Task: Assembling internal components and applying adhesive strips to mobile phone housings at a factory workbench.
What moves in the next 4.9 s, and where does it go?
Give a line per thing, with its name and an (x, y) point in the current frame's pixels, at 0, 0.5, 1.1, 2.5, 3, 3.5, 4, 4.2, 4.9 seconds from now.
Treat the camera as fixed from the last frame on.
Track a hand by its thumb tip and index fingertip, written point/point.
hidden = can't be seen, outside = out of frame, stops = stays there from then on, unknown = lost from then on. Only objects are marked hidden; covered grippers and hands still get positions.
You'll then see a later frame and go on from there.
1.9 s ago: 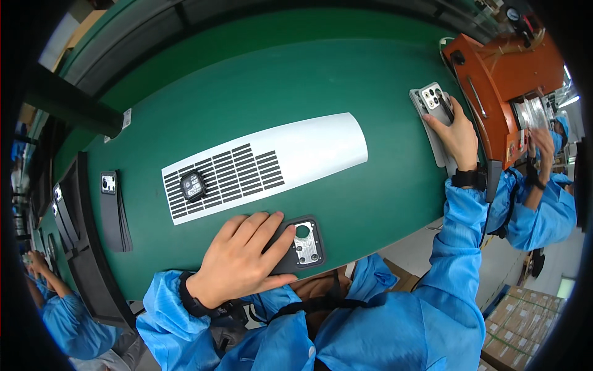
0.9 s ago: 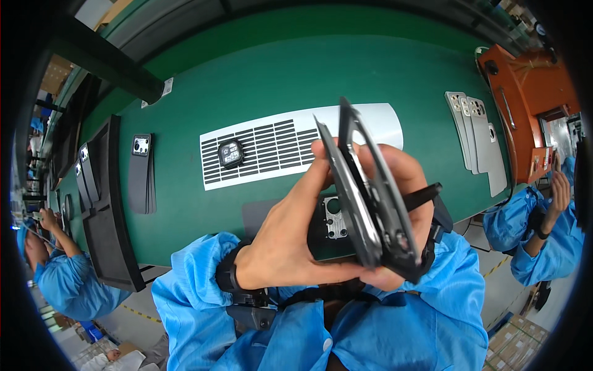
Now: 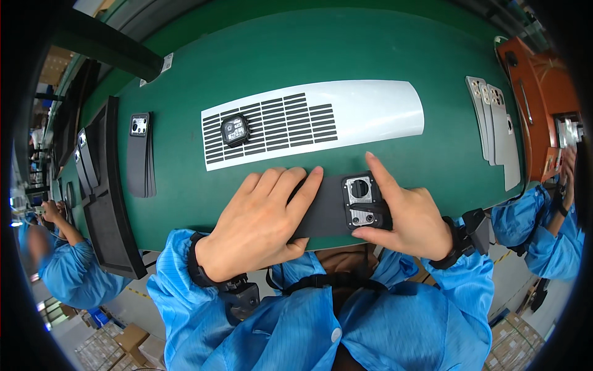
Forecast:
black tweezers: (369, 208) (359, 227) (365, 228) (380, 205) (404, 204) (364, 74) (353, 71) (354, 70) (390, 146)
dark gray phone back cover: (322, 206) (312, 207) stops
black adhesive strip: (321, 106) (321, 106) (321, 106) (321, 106) (321, 106) (321, 106) (321, 106) (321, 106) (345, 181)
left hand: (292, 235)/(317, 170) (285, 237)/(311, 177) (282, 238)/(309, 181) (285, 241)/(312, 188) (288, 245)/(307, 187) (331, 177)/(326, 126) (332, 180)/(326, 127) (331, 179)/(326, 126) (332, 242)/(339, 197)
right hand: (358, 232)/(370, 152) (352, 241)/(351, 166) (360, 240)/(358, 200) (365, 230)/(365, 177) (380, 226)/(384, 174) (350, 82)/(342, 79) (340, 83)/(336, 79) (342, 82)/(338, 79) (373, 160)/(369, 153)

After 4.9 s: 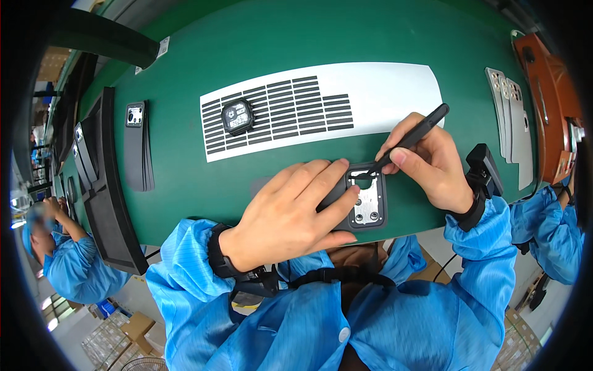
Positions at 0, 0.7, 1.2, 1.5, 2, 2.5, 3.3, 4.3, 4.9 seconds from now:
black tweezers: (410, 138) (411, 137) (412, 136) (412, 135) (414, 142) (383, 214) (382, 215) (370, 222) (459, 180)
dark gray phone back cover: (334, 199) (334, 199) (334, 199) (334, 199) (334, 199) (334, 199) (334, 199) (334, 199) (317, 194)
left hand: (344, 239)/(353, 192) (340, 238)/(355, 183) (343, 235)/(359, 181) (343, 235)/(360, 180) (343, 234)/(361, 180) (344, 235)/(358, 185) (347, 235)/(359, 190) (349, 234)/(358, 191) (320, 225)/(311, 167)

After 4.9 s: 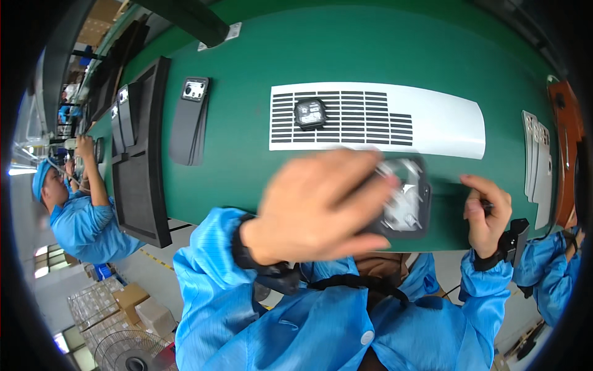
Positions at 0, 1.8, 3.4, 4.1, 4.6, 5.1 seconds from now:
black tweezers: (485, 206) (426, 86) (452, 158) stops
dark gray phone back cover: (371, 198) (189, 121) stops
black adhesive strip: (400, 115) (396, 117) (411, 185) stops
right hand: (460, 202)/(459, 178) (418, 95)/(416, 83) (439, 164)/(438, 152) stops

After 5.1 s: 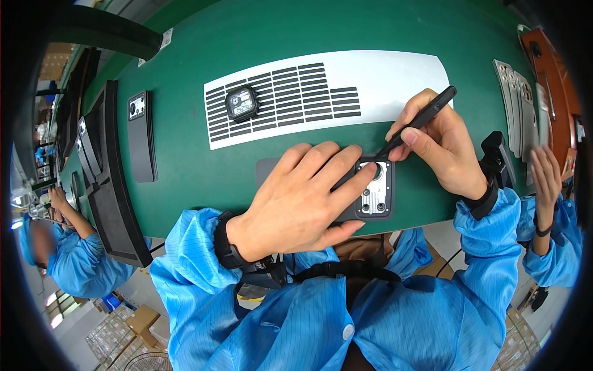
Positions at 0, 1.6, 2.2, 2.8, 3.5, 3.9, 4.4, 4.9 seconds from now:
black tweezers: (417, 122) (392, 205) (396, 208) (392, 213) (380, 213) (418, 196) (404, 133) (425, 124)
dark gray phone back cover: (339, 193) (339, 193) (339, 193) (339, 193) (339, 193) (339, 193) (319, 185) (144, 132)
right hand: (402, 131)/(400, 119) (388, 213)/(380, 165) (382, 218)/(390, 162) (382, 217)/(383, 164) (370, 224)/(369, 166) (392, 201)/(401, 163) (371, 143)/(378, 139) (397, 120)/(391, 123)

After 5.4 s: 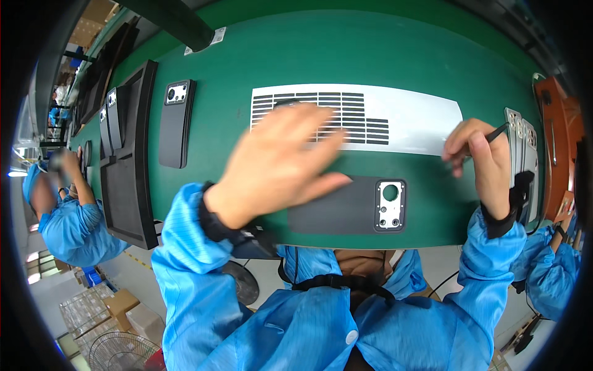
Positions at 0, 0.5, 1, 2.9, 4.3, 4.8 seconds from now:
black tweezers: (488, 138) (405, 90) (425, 102) hidden (399, 223) (397, 218)
black adhesive strip: (377, 120) (377, 120) (386, 131) hidden hidden hidden
left hand: (331, 175)/(340, 133) (359, 186)/(367, 138) (361, 204)/(373, 156) (360, 241)/(384, 191) (364, 241)/(382, 196) (364, 241)/(381, 198)
right hand: (465, 134)/(450, 154) (395, 96)/(392, 87) (416, 106)/(413, 96) unknown

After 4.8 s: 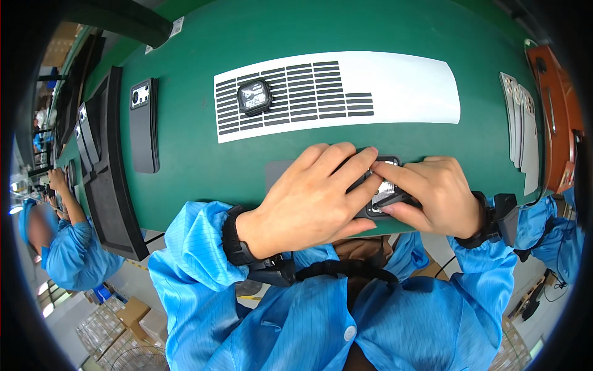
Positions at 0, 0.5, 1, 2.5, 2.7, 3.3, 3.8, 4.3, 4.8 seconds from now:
black tweezers: (393, 198) (404, 199) (388, 196) (471, 142) (466, 137) (409, 63) (397, 61) (418, 74) (416, 87)
dark gray phone back cover: (347, 190) (347, 190) (347, 190) (145, 125) (148, 123) (140, 128) stops
black adhesive strip: (359, 95) (359, 95) (359, 95) (359, 95) (359, 95) (359, 95) (359, 95) (370, 105) (367, 114)
left hand: (359, 226)/(374, 178) (359, 225)/(374, 177) (358, 223)/(373, 177) (155, 102)/(120, 93) (156, 100)/(124, 90) (346, 158)/(351, 110) (356, 162)/(360, 111) (350, 157)/(353, 108) (347, 147)/(343, 110)
right hand: (389, 212)/(384, 169) (395, 208)/(393, 163) (380, 207)/(380, 164) (449, 139)/(438, 141) (439, 136)/(431, 140) (401, 73)/(389, 63) (383, 69)/(379, 66) (404, 81)/(397, 74) (397, 96)/(396, 87)

